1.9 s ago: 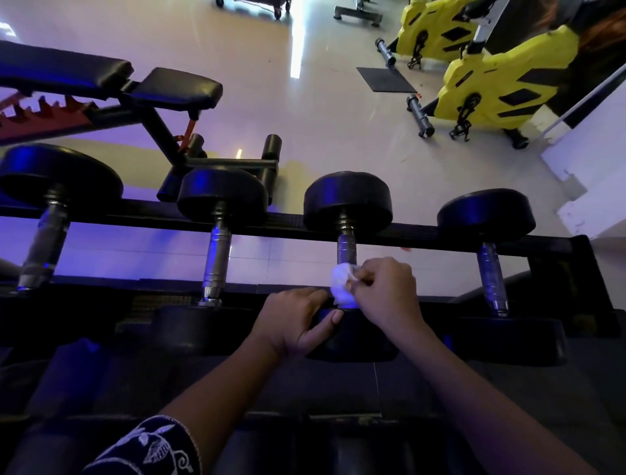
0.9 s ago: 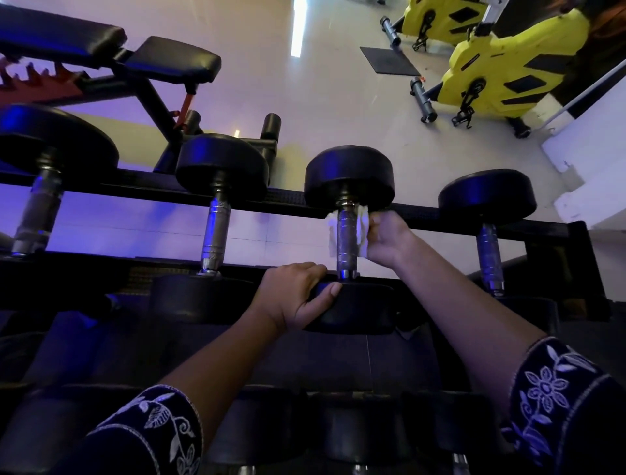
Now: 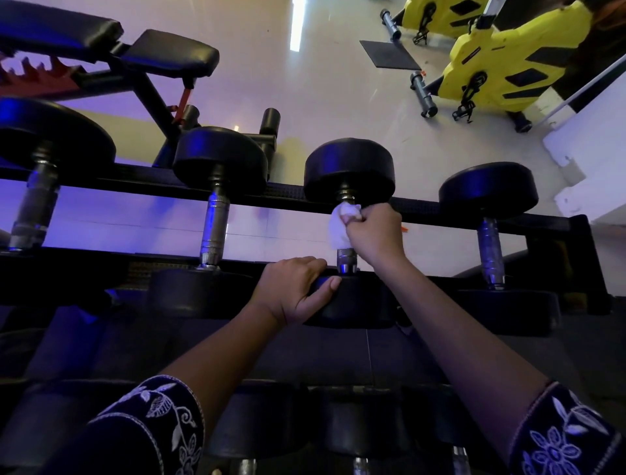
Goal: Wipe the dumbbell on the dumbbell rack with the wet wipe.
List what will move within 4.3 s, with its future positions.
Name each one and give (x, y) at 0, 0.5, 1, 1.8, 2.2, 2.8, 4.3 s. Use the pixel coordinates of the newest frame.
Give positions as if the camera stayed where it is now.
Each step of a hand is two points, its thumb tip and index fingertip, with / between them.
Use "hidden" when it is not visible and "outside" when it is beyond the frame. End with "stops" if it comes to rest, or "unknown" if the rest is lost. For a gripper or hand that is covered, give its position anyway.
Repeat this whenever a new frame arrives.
white wet wipe: (342, 224) (352, 237) (362, 249) (344, 229) (359, 226) (370, 250) (400, 228)
black dumbbell with chrome handle: (347, 233) (347, 233) (347, 233) (347, 233) (347, 233) (347, 233) (393, 237)
left hand: (336, 277)/(316, 283) (337, 276)/(316, 284) (336, 278)/(318, 283) (337, 275)/(317, 284) (336, 275)/(317, 284) (341, 277)/(316, 281) (439, 286)/(399, 286)
right hand: (353, 214)/(359, 233) (355, 223)/(359, 240) (357, 248)/(345, 248) (354, 211)/(360, 231) (358, 217)/(354, 223) (361, 244)/(365, 249) (393, 219)/(373, 222)

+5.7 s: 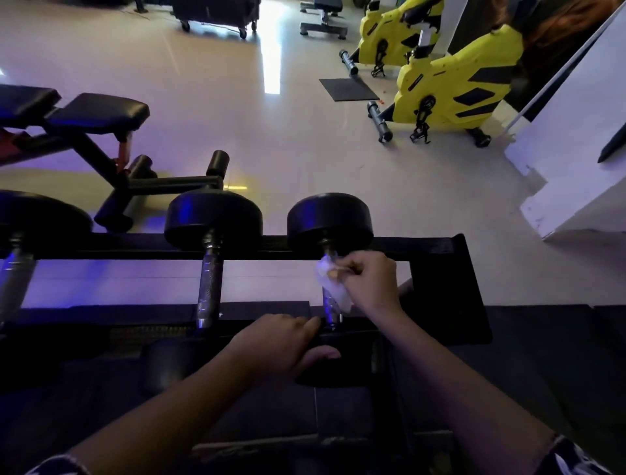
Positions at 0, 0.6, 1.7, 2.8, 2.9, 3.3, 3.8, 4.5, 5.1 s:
white wet wipe: (333, 281) (336, 271) (355, 288) (356, 281) (359, 292) (380, 291) (367, 292) (387, 301) (268, 399)
black dumbbell with chrome handle: (332, 289) (336, 282) (348, 283) (369, 283) (367, 281) (365, 280) (366, 279) (367, 284) (383, 309)
left hand: (336, 364)/(317, 329) (345, 332)/(328, 332) (371, 328)/(340, 337) (388, 318)/(374, 337) (388, 319)/(373, 336) (386, 318)/(371, 336) (385, 318)/(371, 337) (383, 323)/(370, 337) outside
right hand: (329, 266)/(333, 265) (339, 265)/(338, 261) (352, 279)/(354, 272) (358, 273)/(346, 271) (364, 288)/(353, 288) (384, 304)/(375, 297) (372, 281)/(369, 279) (390, 301)/(388, 293) (267, 386)/(262, 359)

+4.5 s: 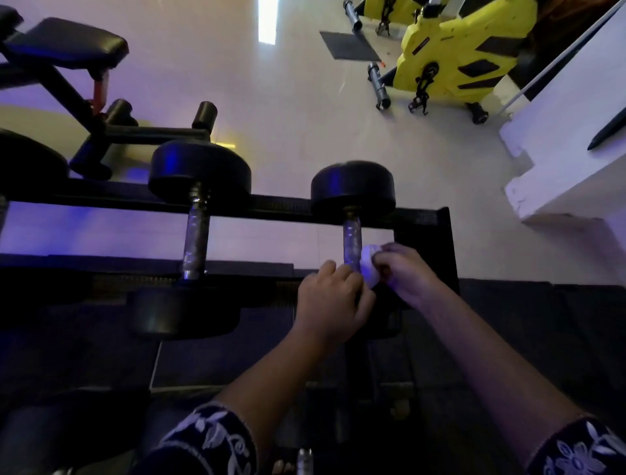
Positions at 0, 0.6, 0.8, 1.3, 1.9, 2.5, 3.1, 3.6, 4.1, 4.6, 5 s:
white wet wipe: (370, 264) (253, 340) outside hidden hidden hidden hidden hidden hidden hidden hidden
black dumbbell with chrome handle: (352, 247) (366, 270) (366, 270) hidden hidden hidden hidden hidden hidden hidden hidden
left hand: (364, 284)/(350, 297) (96, 440)/(114, 422) outside unknown
right hand: (372, 265)/(371, 257) (253, 329)/(250, 305) outside unknown

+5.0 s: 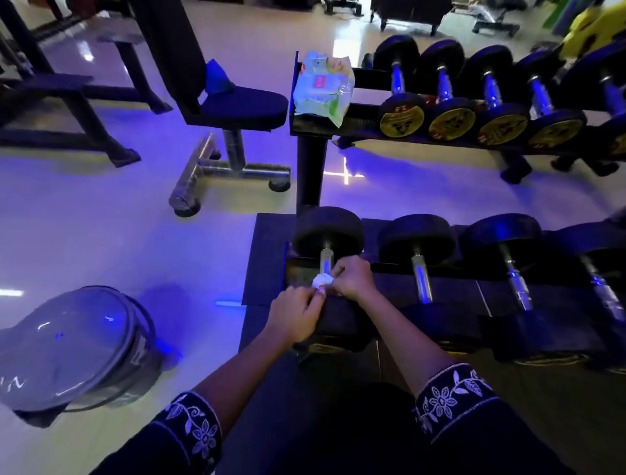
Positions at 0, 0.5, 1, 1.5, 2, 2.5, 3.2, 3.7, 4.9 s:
white wet wipe: (322, 281) (324, 281) (325, 279) (323, 277) (323, 259) (321, 258) (341, 276) (339, 265) (323, 271)
left hand: (322, 287)/(314, 308) (324, 289)/(309, 313) (320, 284)/(313, 305) (325, 280)/(312, 290) (330, 279)/(320, 289) stops
right hand: (331, 286)/(330, 281) (326, 285)/(334, 279) (322, 294)/(336, 288) (326, 284)/(331, 281) (319, 262)/(330, 261) (320, 260)/(329, 257) (350, 279)/(341, 276) (347, 266)/(334, 267) (332, 271)/(335, 272)

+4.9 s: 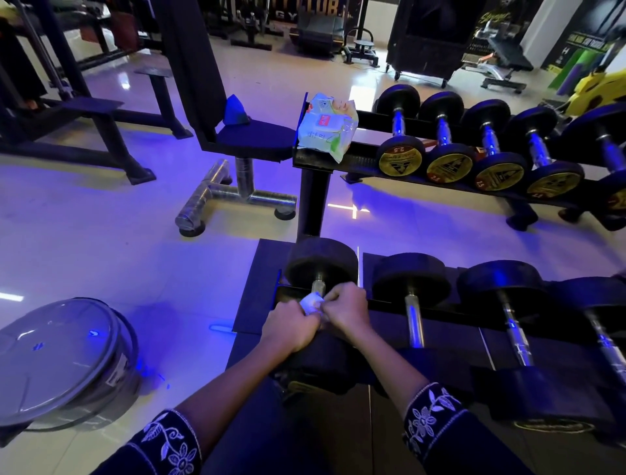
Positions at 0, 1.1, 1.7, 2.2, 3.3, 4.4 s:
white wet wipe: (311, 304) (314, 291) (323, 313) (327, 317) (334, 299) (316, 299)
large black dumbbell with chrome handle: (316, 303) (316, 303) (316, 303) (317, 303) (335, 305) (317, 305)
left hand: (315, 309)/(302, 321) (317, 310)/(307, 327) (312, 315)/(305, 327) (310, 313)/(303, 326) (369, 365)/(343, 339) (293, 313)/(281, 333)
right hand: (321, 304)/(323, 306) (328, 295)/(323, 293) (329, 325)/(328, 318) (336, 324)/(327, 319) (328, 298)/(338, 293) (312, 295)/(324, 297)

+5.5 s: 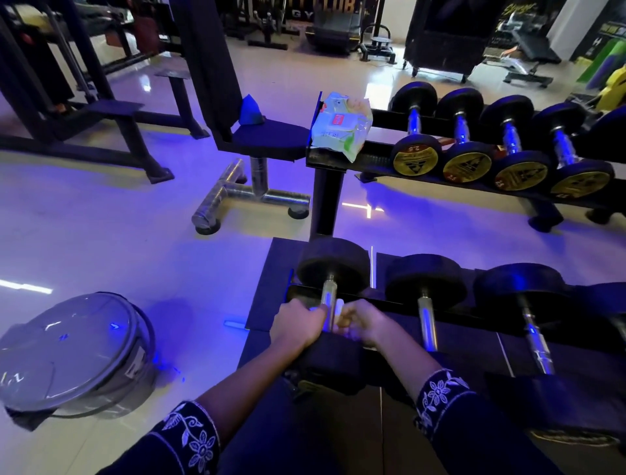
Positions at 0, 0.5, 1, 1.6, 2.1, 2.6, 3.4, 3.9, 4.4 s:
white wet wipe: (338, 310) (337, 312) (341, 319) (427, 313) (428, 323) (428, 321) (427, 304) (431, 309) (432, 312)
left hand: (321, 304)/(306, 317) (325, 305)/(309, 317) (328, 304)/(309, 312) (417, 337)/(410, 333) (433, 338)/(419, 361) (435, 336)/(417, 343) (429, 336)/(415, 352) stops
right hand: (346, 315)/(340, 316) (348, 315)/(344, 312) (344, 325)/(347, 317) (428, 316)/(434, 310) (431, 332)/(434, 327) (429, 332)/(435, 328) (436, 303)/(433, 301) (440, 310)/(437, 307) (443, 312)/(438, 308)

